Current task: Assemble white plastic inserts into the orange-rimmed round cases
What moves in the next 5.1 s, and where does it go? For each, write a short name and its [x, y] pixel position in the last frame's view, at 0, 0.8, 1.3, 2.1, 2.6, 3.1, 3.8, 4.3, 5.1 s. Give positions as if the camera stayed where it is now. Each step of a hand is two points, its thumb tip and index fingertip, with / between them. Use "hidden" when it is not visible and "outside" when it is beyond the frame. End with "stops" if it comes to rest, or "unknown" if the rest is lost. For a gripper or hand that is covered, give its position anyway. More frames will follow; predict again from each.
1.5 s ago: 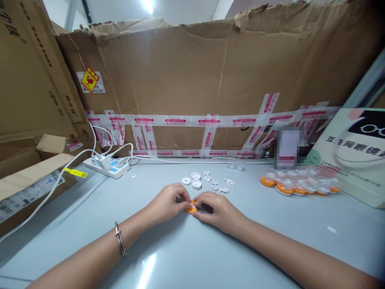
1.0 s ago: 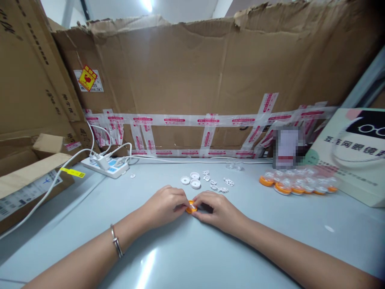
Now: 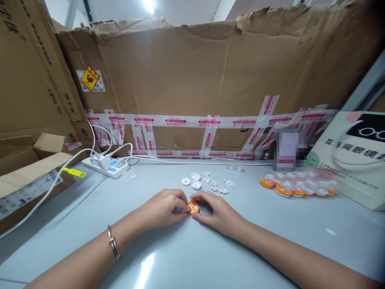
orange round case: [193, 208] [209, 186] [205, 191] [202, 199] [201, 202] [198, 204] [200, 202] [199, 203] [199, 198]
white round plastic insert: [196, 185] [194, 194] [190, 189] [196, 194] [197, 198] [196, 199] [196, 198] [195, 202] [194, 198]
left hand: [186, 214]/[191, 216] [192, 202]/[195, 203] [192, 195]/[192, 185] [197, 199]/[201, 188] [194, 203]/[202, 195] [193, 204]/[203, 196] [194, 204]/[201, 195] [195, 210]/[201, 201] [195, 206]/[201, 196]
right hand: [195, 215]/[191, 202] [208, 187]/[212, 179] [203, 195]/[207, 186] [200, 205]/[201, 189] [200, 207]/[201, 187] [199, 207]/[203, 187] [200, 205]/[204, 188] [199, 209]/[204, 191] [196, 203]/[203, 190]

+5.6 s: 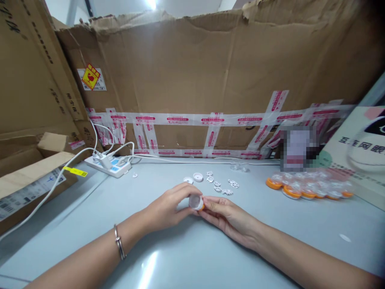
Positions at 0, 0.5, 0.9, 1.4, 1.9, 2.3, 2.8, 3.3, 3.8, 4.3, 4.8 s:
orange round case: [201, 205] [204, 197] [204, 200] [201, 201] [203, 204] [201, 199] [202, 198] [202, 199] [203, 200] [204, 204] [205, 203]
white round plastic insert: [196, 202] [200, 197] [199, 200] [198, 198] [198, 200] [194, 190] [195, 195] [197, 197] [199, 199] stops
left hand: [197, 210]/[205, 202] [200, 204]/[203, 193] [199, 207]/[205, 200] [199, 200]/[200, 194] [199, 208]/[208, 199] [194, 195]/[199, 182] [196, 200]/[200, 189] [197, 203]/[201, 193] [197, 203]/[204, 195] [197, 206]/[206, 199] [199, 207]/[206, 198]
right hand: [203, 200]/[196, 201] [206, 196]/[204, 195] [205, 198]/[204, 198] [203, 198]/[199, 198] [203, 197]/[198, 196] [205, 194]/[198, 194] [204, 193]/[199, 193] [204, 193]/[199, 195] [203, 196]/[201, 198] [204, 197]/[202, 202] [205, 195]/[201, 199]

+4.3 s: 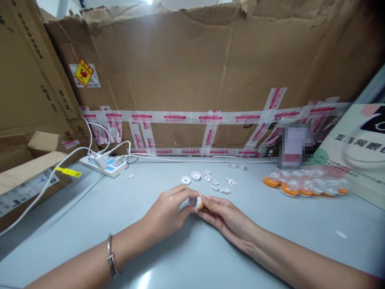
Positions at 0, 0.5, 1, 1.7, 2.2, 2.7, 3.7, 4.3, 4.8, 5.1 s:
orange round case: [201, 204] [202, 203] [201, 205] [203, 204] [200, 198] [203, 193] [197, 203] [198, 200] [199, 202] [197, 204]
white round plastic insert: [196, 202] [197, 202] [197, 204] [198, 202] [194, 192] [179, 203] hidden [184, 212] stops
small white plastic gear: hidden hidden hidden hidden hidden [206, 193] [199, 201] stops
left hand: [194, 206]/[203, 199] [196, 207]/[203, 198] [194, 208]/[201, 202] [197, 208]/[205, 199] [193, 197]/[197, 186] [183, 207]/[187, 201] [191, 204]/[192, 208] [189, 196]/[193, 198] [193, 204]/[194, 205] [191, 208]/[192, 210]
right hand: [201, 197]/[199, 202] [202, 195]/[198, 199] [201, 197]/[200, 204] [201, 195]/[198, 200] [202, 193]/[198, 194] [206, 190]/[203, 191] [199, 195]/[197, 199] [201, 194]/[196, 197] [201, 196]/[196, 198] [199, 198]/[197, 200]

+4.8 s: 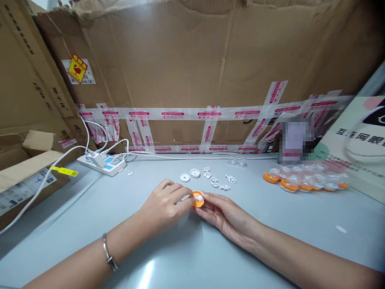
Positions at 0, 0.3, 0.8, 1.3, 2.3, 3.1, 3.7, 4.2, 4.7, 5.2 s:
orange round case: [197, 200] [195, 201] [196, 198] [190, 198] [194, 199] [194, 196] [194, 198] [194, 198] [196, 194] [203, 186]
white round plastic insert: [181, 210] [181, 210] [181, 210] [181, 210] [181, 210] [181, 210] [181, 210] [181, 210] [181, 210] [182, 202]
small white plastic gear: [200, 198] [198, 200] [199, 197] hidden hidden [203, 191] [198, 197] [198, 198] [199, 194] [207, 186]
left hand: [192, 201]/[192, 203] [189, 206]/[191, 208] [194, 197]/[192, 199] [194, 196]/[185, 199] [198, 200]/[189, 204] [197, 195]/[188, 200] [198, 196]/[188, 202] [197, 196]/[189, 201] [186, 192]/[189, 190] [179, 210]/[189, 202]
right hand: [199, 194]/[195, 196] [197, 195]/[195, 198] [197, 193]/[198, 196] [201, 202]/[194, 200] [203, 203]/[197, 205] [202, 191]/[204, 194] [196, 197]/[200, 199] [196, 197]/[204, 189] [197, 201]/[194, 188] [203, 190]/[202, 179]

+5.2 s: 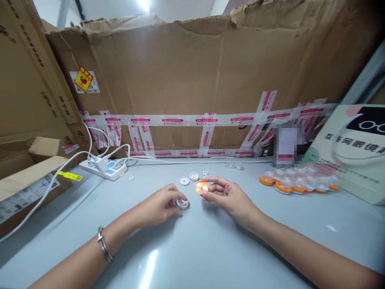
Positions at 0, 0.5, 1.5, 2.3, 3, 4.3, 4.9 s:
orange round case: [202, 188] [200, 192] [196, 199] [197, 200] [198, 201] [196, 203] [195, 204]
white round plastic insert: [182, 203] [183, 192] [190, 194] [194, 197] [196, 200] [192, 201] [191, 202]
small white plastic gear: [205, 188] [204, 192] [199, 199] hidden hidden hidden hidden
left hand: [179, 212]/[189, 204] [184, 194]/[189, 183] [190, 196]/[193, 187] [191, 201]/[200, 192] [194, 204]/[200, 195] [194, 207]/[192, 203] [193, 206]/[191, 203]
right hand: [202, 192]/[201, 182] [200, 197]/[198, 187] [196, 203]/[193, 195] [196, 204]/[196, 195] [198, 199]/[200, 197] [192, 209]/[194, 203] [193, 205]/[188, 202]

